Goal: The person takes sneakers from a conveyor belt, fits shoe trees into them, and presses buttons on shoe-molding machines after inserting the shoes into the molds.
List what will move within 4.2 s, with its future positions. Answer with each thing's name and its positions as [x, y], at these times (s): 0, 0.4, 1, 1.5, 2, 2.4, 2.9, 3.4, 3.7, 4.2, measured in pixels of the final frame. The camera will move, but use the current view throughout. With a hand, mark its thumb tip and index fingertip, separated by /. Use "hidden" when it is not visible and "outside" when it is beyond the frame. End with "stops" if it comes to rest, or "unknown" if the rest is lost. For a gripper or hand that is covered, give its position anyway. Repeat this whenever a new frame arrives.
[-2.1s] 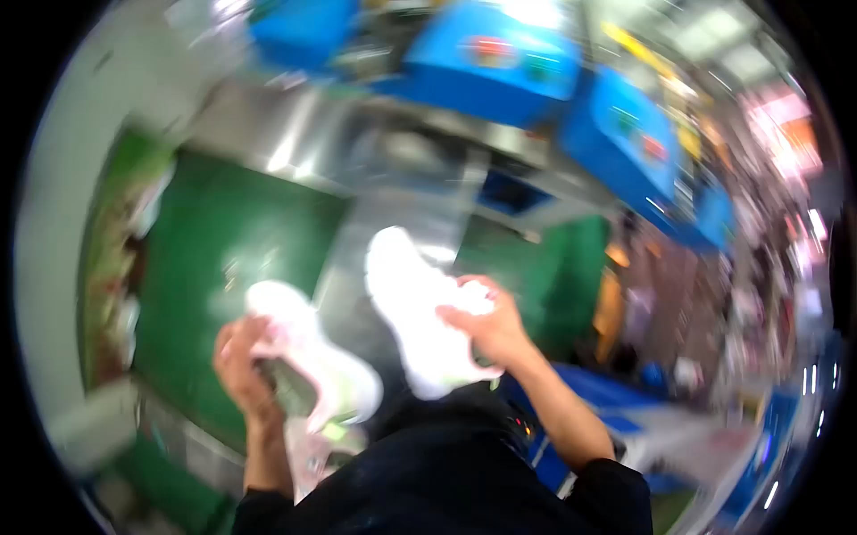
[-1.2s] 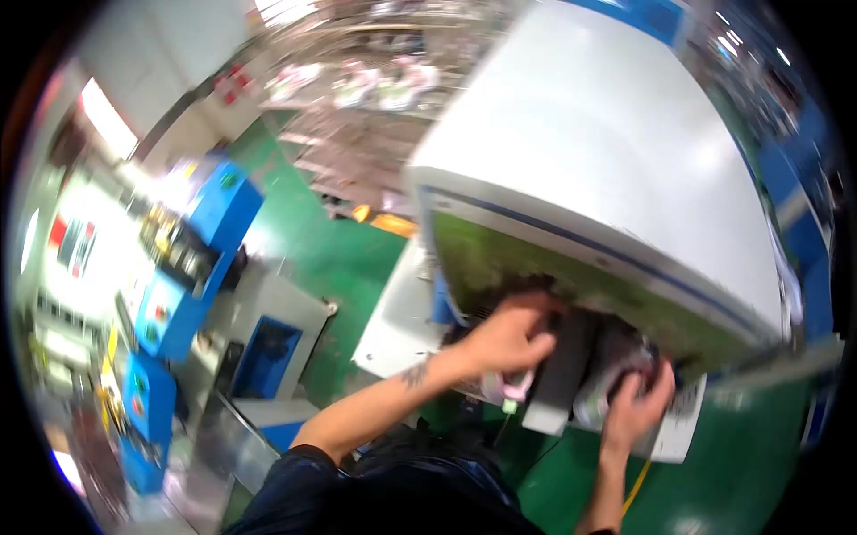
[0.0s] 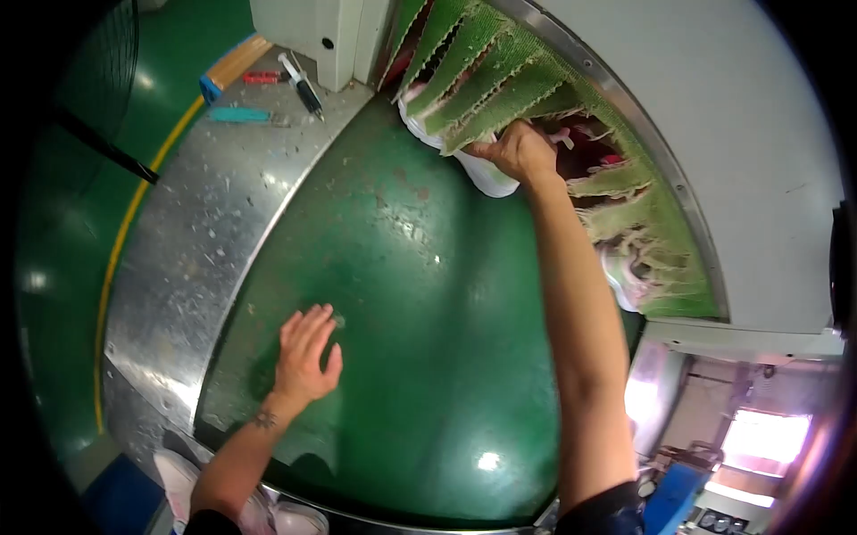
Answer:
pink and white sneaker: [469, 144] [447, 472] hidden hidden hidden outside outside outside stops
left hand: [327, 343]/[326, 316] [328, 360]/[322, 335] unknown
right hand: [465, 146]/[495, 126] [446, 490]/[473, 471] unknown

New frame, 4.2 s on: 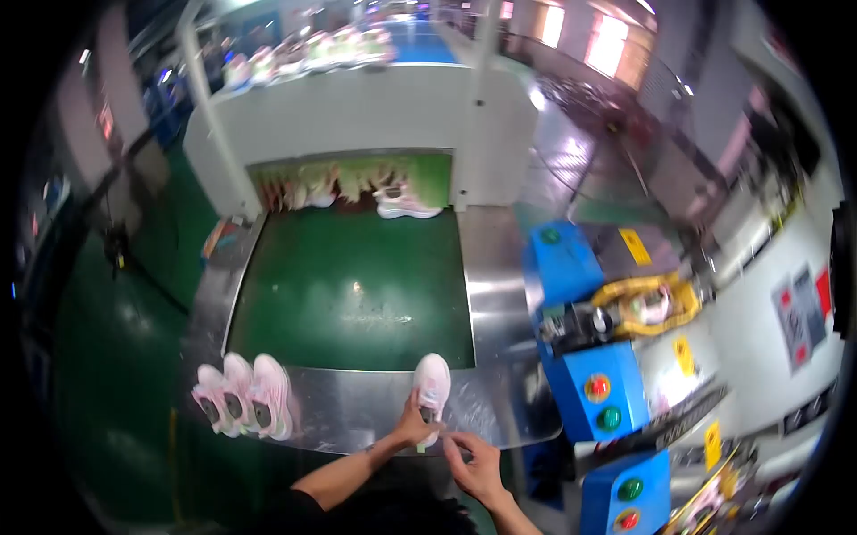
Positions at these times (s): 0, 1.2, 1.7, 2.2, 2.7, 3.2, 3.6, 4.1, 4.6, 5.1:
pink and white sneaker: [406, 203] [359, 276] [371, 303] [574, 430] [616, 390] [643, 312] stops
pink and white sneaker: [645, 308] [645, 308] [645, 308] [645, 308] [655, 295] [465, 251] [511, 265] [501, 338] [485, 475] [368, 385]
left hand: [439, 422]/[417, 391] [289, 285]/[282, 276] [355, 324]/[387, 313] [586, 332]/[581, 308] [655, 291]/[659, 285] [447, 246]/[447, 250] [495, 262]/[486, 248] [462, 343]/[471, 332] [481, 479]/[497, 430] [358, 337]/[368, 344]
right hand: [449, 444]/[450, 437] [359, 279]/[378, 272] [366, 392]/[410, 352] [560, 465]/[574, 450] [609, 407]/[612, 411] [651, 301]/[660, 306] [648, 296]/[663, 309] [575, 432]/[611, 413] [496, 488]/[464, 473] [421, 398]/[442, 397]

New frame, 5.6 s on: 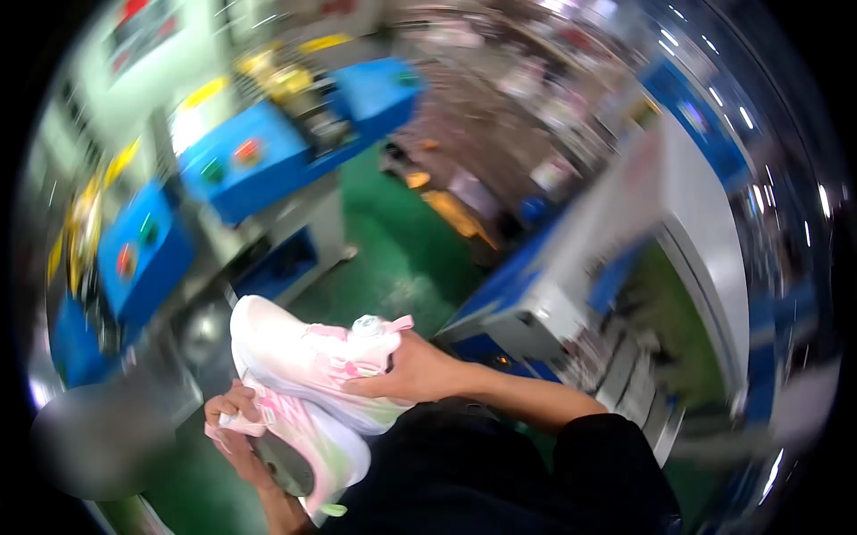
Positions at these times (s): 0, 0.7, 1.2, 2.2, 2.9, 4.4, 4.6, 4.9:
pink and white sneaker: hidden hidden hidden hidden hidden [204, 493] [242, 534] [192, 466]
pink and white sneaker: [321, 358] [642, 404] hidden hidden hidden hidden hidden hidden
pink and white sneaker: [301, 448] [619, 372] hidden hidden hidden hidden hidden hidden
pink and white sneaker: outside outside outside outside hidden [225, 89] [229, 97] [218, 86]
left hand: [222, 436]/[232, 411] [638, 367]/[647, 350] [264, 485]/[242, 471] outside unknown
right hand: [357, 390]/[348, 360] [670, 400]/[677, 399] [235, 481]/[225, 475] outside unknown

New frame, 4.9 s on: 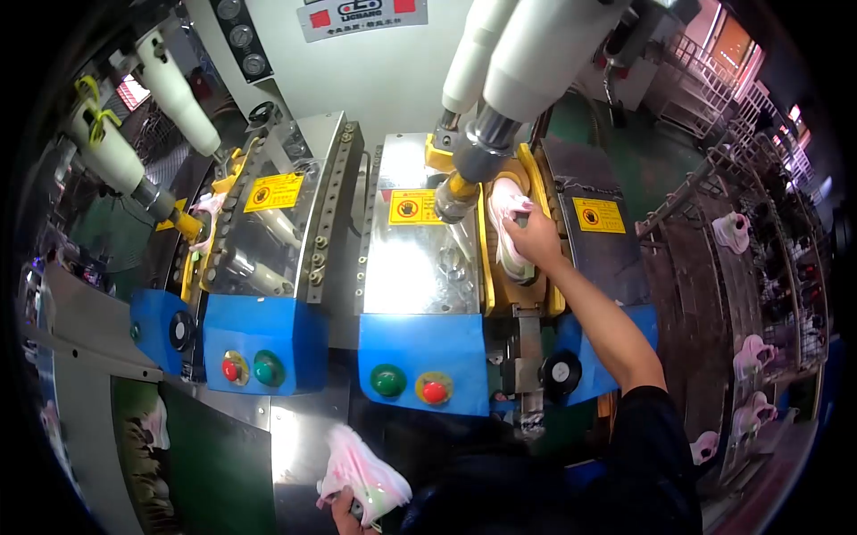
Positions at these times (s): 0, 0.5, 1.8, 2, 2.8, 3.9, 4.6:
pink and white sneaker: [362, 477] [344, 476] [268, 488] stops
pink and white sneaker: [205, 221] [205, 221] [205, 221] [205, 221] [205, 221] [266, 252] [201, 418]
pink and white sneaker: [512, 227] [563, 274] hidden hidden hidden hidden hidden
pink and white sneaker: [155, 424] [155, 424] [155, 424] [153, 364] [217, 509] [309, 370] [299, 229]
left hand: [343, 488]/[341, 482] [325, 491]/[321, 485] [201, 508]/[193, 505] [197, 506]/[186, 500] outside/[184, 512] [191, 264]/[207, 247] [188, 431]/[187, 422]
right hand: [507, 223]/[525, 205] [349, 384]/[347, 353] [143, 390]/[132, 385] [148, 373]/[137, 363] outside/[204, 530] [264, 388]/[289, 377] [310, 225]/[328, 205]

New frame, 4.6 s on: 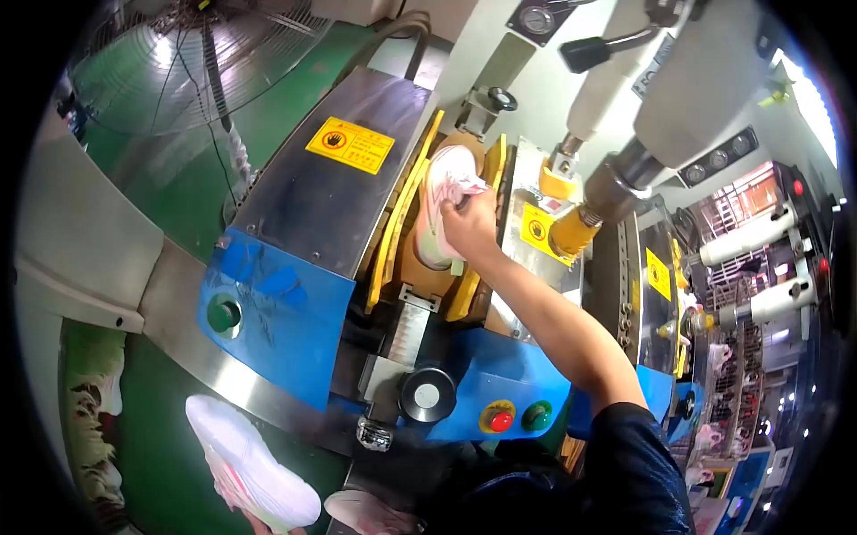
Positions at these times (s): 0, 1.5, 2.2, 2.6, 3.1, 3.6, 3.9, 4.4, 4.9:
pink and white sneaker: [368, 514] [368, 514] [368, 514] outside outside hidden hidden hidden hidden
pink and white sneaker: [252, 468] outside outside hidden hidden outside hidden hidden hidden
pink and white sneaker: [449, 205] [760, 253] stops
pink and white sneaker: [101, 478] [101, 478] [101, 478] [101, 478] [101, 478] [101, 478] [101, 478] [101, 478] [101, 496]
left hand: [265, 504]/[240, 485] outside outside outside unknown
right hand: [449, 200]/[482, 185] [520, 465]/[537, 430] outside outside outside unknown

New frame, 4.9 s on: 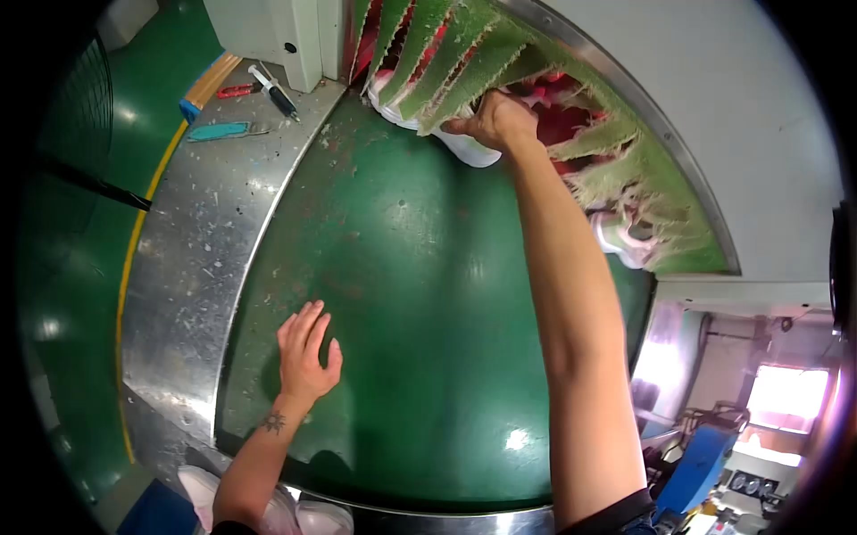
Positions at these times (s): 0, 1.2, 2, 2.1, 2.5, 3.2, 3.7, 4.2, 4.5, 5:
pink and white sneaker: hidden outside outside outside outside outside outside [543, 520] stops
pink and white sneaker: [439, 123] outside outside outside outside outside outside hidden hidden hidden
left hand: [334, 342]/[328, 315] outside outside outside outside outside outside outside/[546, 515] [521, 486]/[517, 463] [402, 348]/[400, 319]
right hand: [445, 126]/[473, 98] outside outside outside outside outside outside outside outside [641, 252]/[645, 214]

